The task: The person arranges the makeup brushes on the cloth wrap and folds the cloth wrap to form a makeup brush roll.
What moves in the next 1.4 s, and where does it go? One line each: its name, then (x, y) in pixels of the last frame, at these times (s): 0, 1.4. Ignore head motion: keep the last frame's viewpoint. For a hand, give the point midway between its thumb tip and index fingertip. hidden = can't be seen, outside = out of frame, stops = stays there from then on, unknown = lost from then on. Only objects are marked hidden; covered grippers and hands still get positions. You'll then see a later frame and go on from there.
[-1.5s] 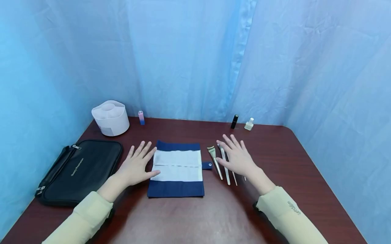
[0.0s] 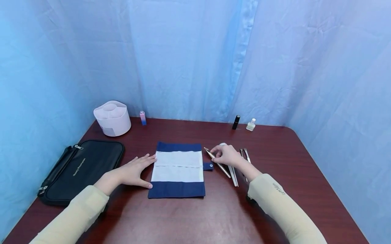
gold flat-headed makeup brush: (218, 163) (191, 145)
right hand: (214, 155) (192, 134)

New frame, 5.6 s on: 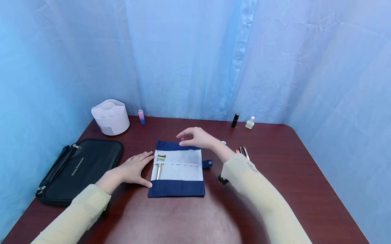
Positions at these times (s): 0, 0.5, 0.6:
right hand: (182, 141) (212, 139) (217, 141)

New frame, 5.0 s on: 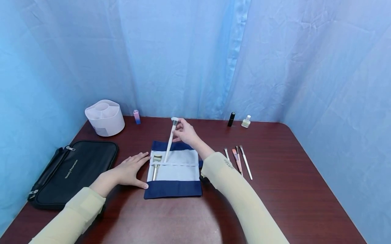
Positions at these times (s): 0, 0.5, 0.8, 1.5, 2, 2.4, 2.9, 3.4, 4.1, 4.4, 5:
thick white round-headed makeup brush: (170, 140) (168, 152) (168, 159) (167, 165) stops
slim white makeup brush: (230, 163) (230, 163) (230, 163) (230, 163) (230, 163) (230, 163) (230, 163) (232, 167) (225, 160) (217, 152) (191, 139)
right hand: (176, 126) (173, 137) (173, 144) (172, 151) (180, 145) (197, 143) (224, 153) (226, 157) (220, 148) (214, 138) (193, 125)

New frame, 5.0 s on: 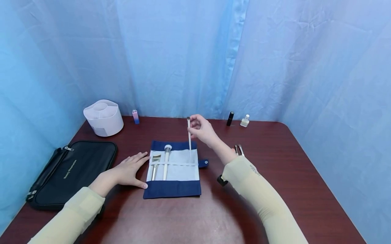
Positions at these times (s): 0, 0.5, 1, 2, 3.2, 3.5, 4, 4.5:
slim white makeup brush: (189, 138) (178, 139) (176, 149) (176, 167) stops
right hand: (191, 124) (182, 125) (180, 133) (179, 154) (207, 146) (224, 147) (234, 154) (234, 155)

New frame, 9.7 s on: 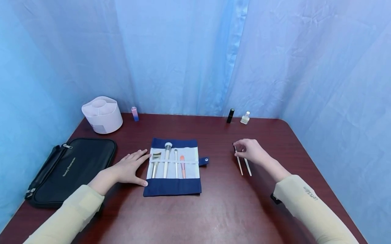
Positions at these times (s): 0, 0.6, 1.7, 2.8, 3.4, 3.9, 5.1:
thin pale pink dark-tipped makeup brush: (238, 160) (240, 159) (231, 152) (193, 135) (189, 146) (188, 158) (189, 167)
right hand: (236, 149) (235, 152) (227, 144) (195, 124) (191, 134) (190, 147) (219, 141)

